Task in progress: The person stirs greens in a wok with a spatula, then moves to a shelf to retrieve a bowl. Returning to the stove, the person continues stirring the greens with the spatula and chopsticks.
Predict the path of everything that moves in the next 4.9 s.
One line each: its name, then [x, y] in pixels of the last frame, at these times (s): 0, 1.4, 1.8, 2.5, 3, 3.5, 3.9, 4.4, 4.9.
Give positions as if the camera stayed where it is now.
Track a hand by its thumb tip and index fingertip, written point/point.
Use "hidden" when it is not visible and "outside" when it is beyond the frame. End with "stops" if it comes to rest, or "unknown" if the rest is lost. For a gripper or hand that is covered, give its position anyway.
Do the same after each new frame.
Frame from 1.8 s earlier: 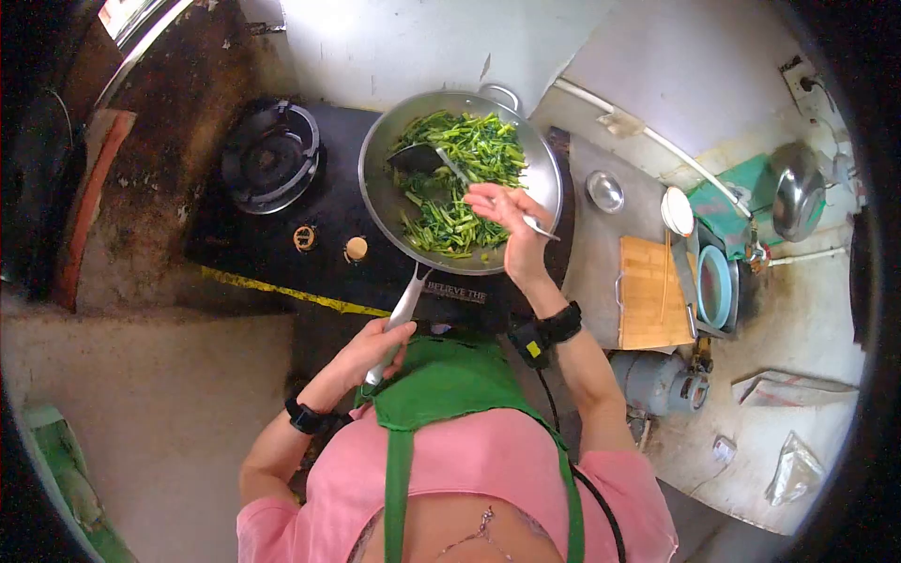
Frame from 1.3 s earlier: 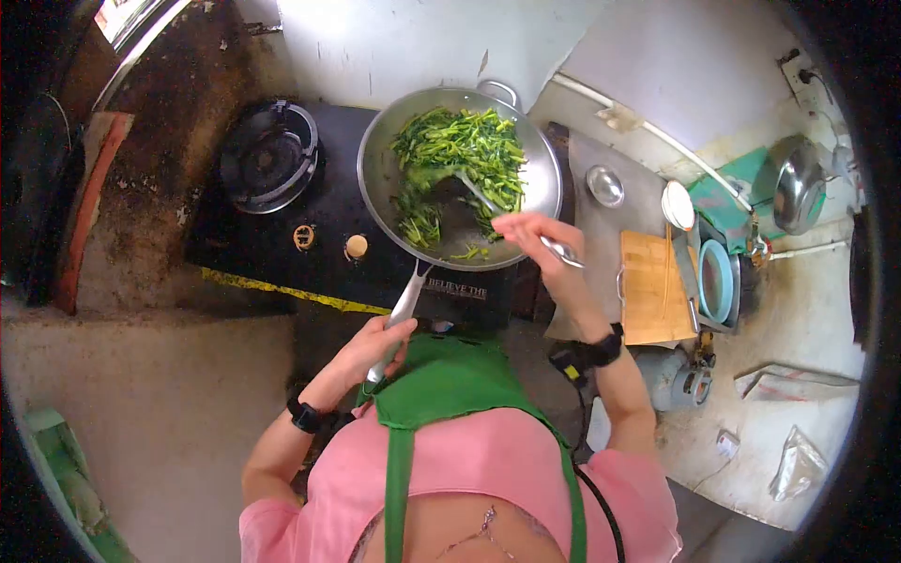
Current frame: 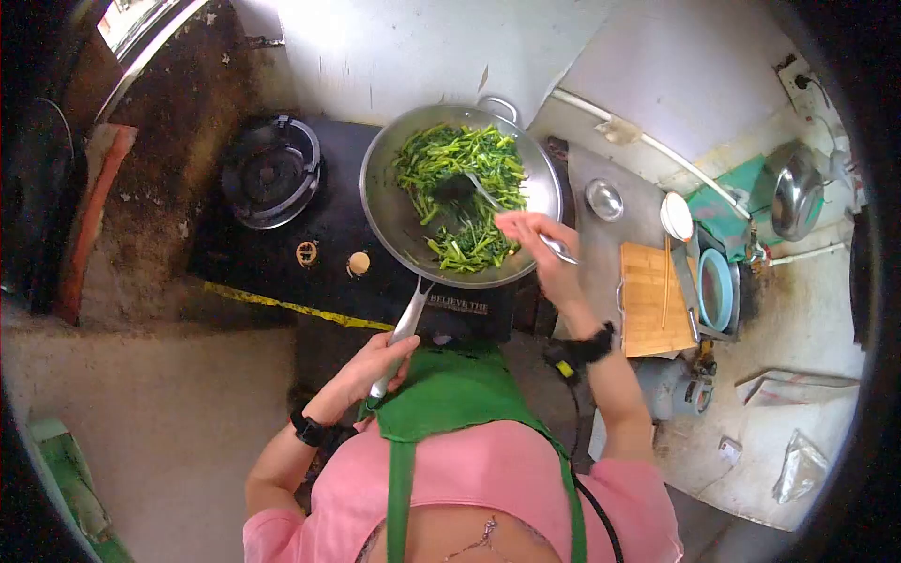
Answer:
metal spatula with black head: [493, 205] [459, 201] [516, 218] [490, 212] [492, 217] [541, 171] [499, 145] [458, 172] [503, 164]
right hand: [510, 224]/[501, 234] [481, 233]/[487, 247] [529, 238]/[519, 241] [516, 242]/[520, 250] [516, 249]/[515, 258] [528, 180]/[537, 183] [502, 137]/[495, 144] [485, 188]/[480, 192] [510, 196]/[511, 203]

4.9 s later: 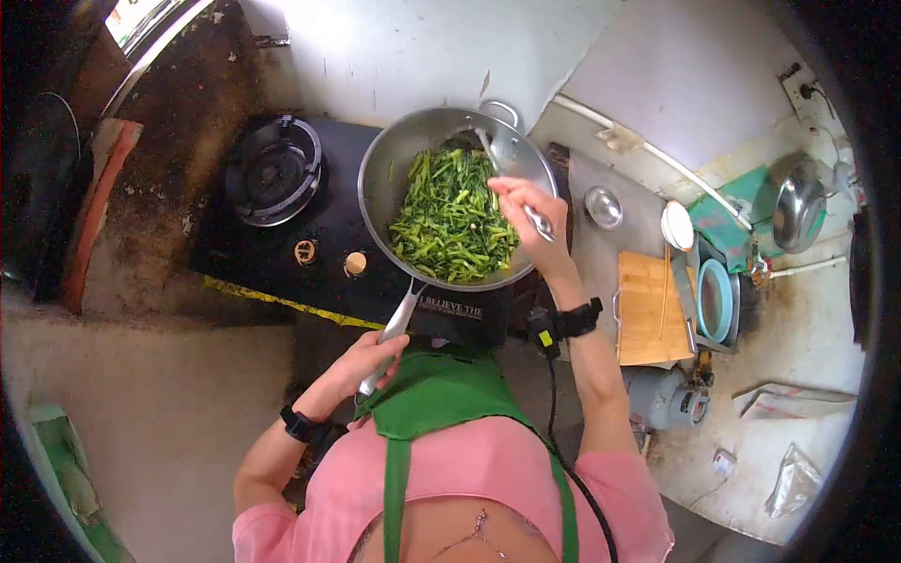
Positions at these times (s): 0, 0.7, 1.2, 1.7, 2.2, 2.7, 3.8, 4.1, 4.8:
metal spatula with black head: [497, 169] [512, 194] [446, 203] [460, 235] [457, 193] [442, 163] [526, 209] [522, 198] [490, 167]
right hand: [503, 201]/[505, 208] [508, 212]/[510, 217] [451, 245]/[455, 240] [489, 287]/[494, 285] [457, 160]/[458, 185] [436, 128]/[434, 145] [532, 236]/[538, 228] [523, 218]/[530, 213] [478, 153]/[491, 155]

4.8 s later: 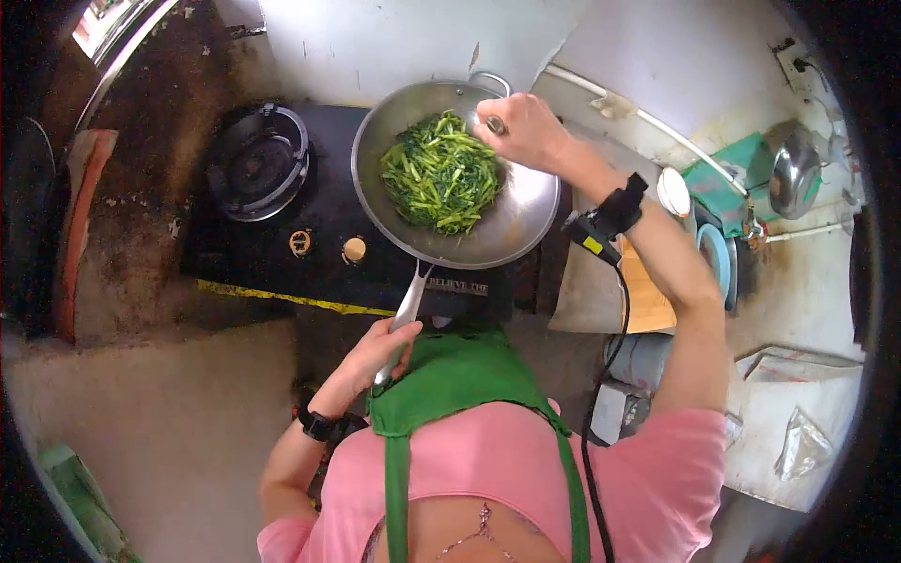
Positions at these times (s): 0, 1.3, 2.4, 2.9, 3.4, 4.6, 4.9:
metal spatula with black head: [493, 141] [535, 207] [501, 215] [537, 214] [503, 194] hidden hidden
steel wok with long handle: [456, 175] [500, 166] [461, 180] [461, 178] [494, 186] hidden hidden
left hand: [419, 324]/[410, 339] [420, 323]/[407, 342] [420, 325]/[408, 341] [420, 326]/[408, 343] [422, 324]/[411, 342] [591, 488]/[581, 484] [565, 546]/[562, 539]
right hand: [480, 126]/[493, 128] [522, 273]/[532, 263] [501, 259]/[506, 259] [532, 253]/[537, 254] [479, 234]/[487, 237] [509, 558]/[513, 556] outside

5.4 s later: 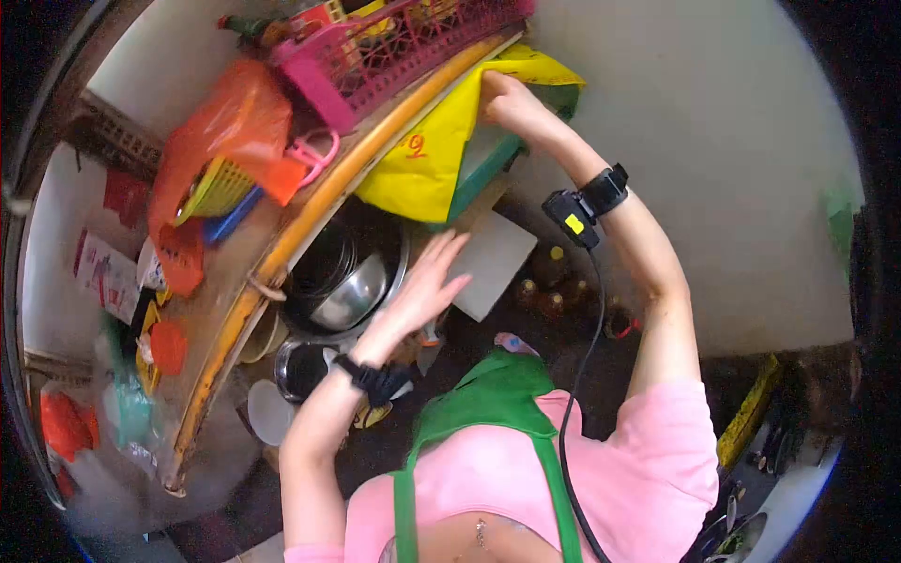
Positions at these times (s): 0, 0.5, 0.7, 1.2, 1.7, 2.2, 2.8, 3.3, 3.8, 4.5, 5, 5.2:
wide shallow steel bowl: hidden hidden hidden hidden [511, 214] [506, 246] [441, 411] outside outside stops
yellow printed plastic bag: [448, 134] [455, 118] [462, 130] [468, 126] [474, 129] [478, 143] stops
left hand: [467, 278]/[461, 233] [420, 174]/[415, 158] [420, 191]/[418, 176] [425, 191]/[430, 182] [424, 185]/[439, 178] [459, 197]/[473, 183] [460, 495]/[464, 491] outside outside outside outside outside
right hand: [490, 110]/[466, 83] [503, 125]/[492, 119] [490, 129]/[479, 113] [445, 121]/[440, 109] [545, 200]/[533, 198] [537, 227]/[525, 224] [433, 372]/[429, 369] outside outside [360, 523]/[361, 526] outside outside

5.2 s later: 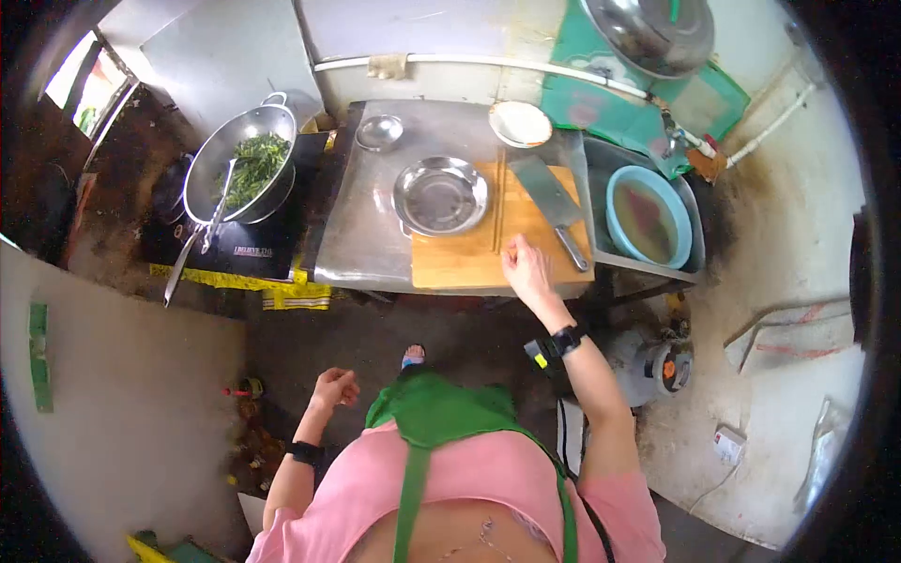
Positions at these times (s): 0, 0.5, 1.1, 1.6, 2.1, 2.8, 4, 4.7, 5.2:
metal spatula with black head: [220, 207] [220, 207] [220, 207] [213, 183] [215, 136] [230, 131] [271, 111] [210, 168] [228, 152]
left hand: [351, 372]/[351, 377] [329, 328]/[331, 334] [329, 349]/[335, 353] [194, 327]/[206, 330] [180, 270]/[186, 277] [184, 271]/[191, 276] stops
right hand: [503, 252]/[511, 246] [515, 232]/[531, 225] [284, 225]/[274, 204] [202, 223]/[198, 214] [177, 139]/[192, 130] [218, 115]/[221, 125] [251, 85]/[257, 94] [189, 180]/[199, 185] [214, 167]/[217, 168]

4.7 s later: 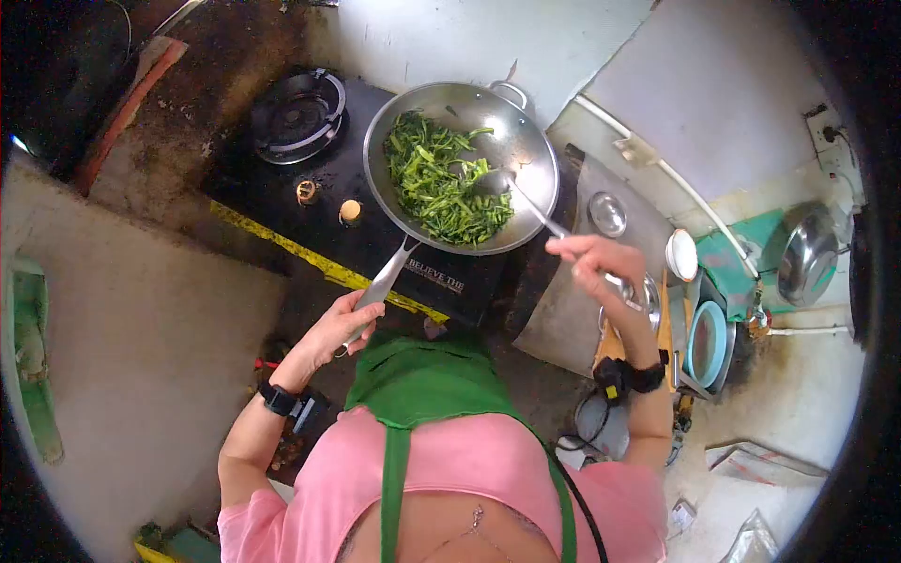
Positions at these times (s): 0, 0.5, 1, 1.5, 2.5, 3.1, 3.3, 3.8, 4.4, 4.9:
metal spatula with black head: [541, 214] [499, 161] [525, 173] [463, 129] [479, 142] [517, 177] [484, 193] [492, 217] [532, 217] [474, 175]
right hand: [582, 269]/[581, 277] [504, 188]/[505, 192] [532, 197]/[530, 199] [496, 115]/[487, 127] [491, 162]/[487, 171] [517, 200]/[516, 201] [510, 202]/[495, 200] [522, 222]/[502, 221] [572, 208]/[546, 215] [491, 197]/[485, 206]

